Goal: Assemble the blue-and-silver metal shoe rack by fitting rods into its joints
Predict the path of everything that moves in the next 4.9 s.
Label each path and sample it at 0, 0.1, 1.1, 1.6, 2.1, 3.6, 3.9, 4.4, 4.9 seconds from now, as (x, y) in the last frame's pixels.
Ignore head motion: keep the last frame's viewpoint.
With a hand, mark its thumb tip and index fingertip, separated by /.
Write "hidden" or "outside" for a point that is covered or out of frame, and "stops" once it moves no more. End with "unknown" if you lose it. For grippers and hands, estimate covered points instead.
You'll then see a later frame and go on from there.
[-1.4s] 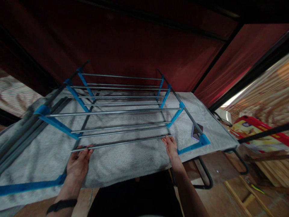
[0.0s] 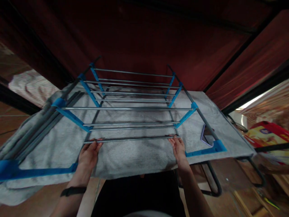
left hand: (98, 143)/(94, 141) (98, 143)/(94, 141) (103, 141)/(96, 144) (106, 139)/(100, 142) (108, 139)/(100, 143) (109, 143)/(104, 144) (110, 142)/(104, 144) stops

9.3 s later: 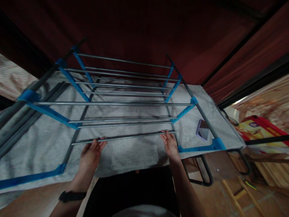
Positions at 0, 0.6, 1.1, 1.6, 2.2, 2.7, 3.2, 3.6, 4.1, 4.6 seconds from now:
left hand: (99, 138)/(95, 143) (100, 139)/(95, 142) (104, 140)/(98, 140) (105, 140)/(97, 141) (100, 140)/(96, 143) (90, 143)/(96, 140) (88, 143)/(94, 141) (89, 143)/(94, 141) (100, 142)/(97, 142) (108, 142)/(103, 142)

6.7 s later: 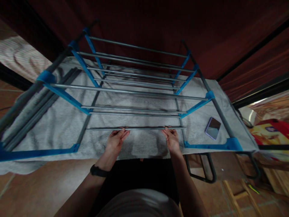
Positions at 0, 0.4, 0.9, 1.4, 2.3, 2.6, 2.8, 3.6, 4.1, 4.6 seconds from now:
left hand: (125, 130)/(120, 131) (126, 128)/(120, 132) (129, 129)/(122, 132) (129, 130)/(123, 132) (122, 127)/(121, 133) (122, 128)/(121, 133) (127, 129)/(121, 134) (134, 129)/(130, 129) (137, 129)/(134, 129) (137, 129)/(134, 129)

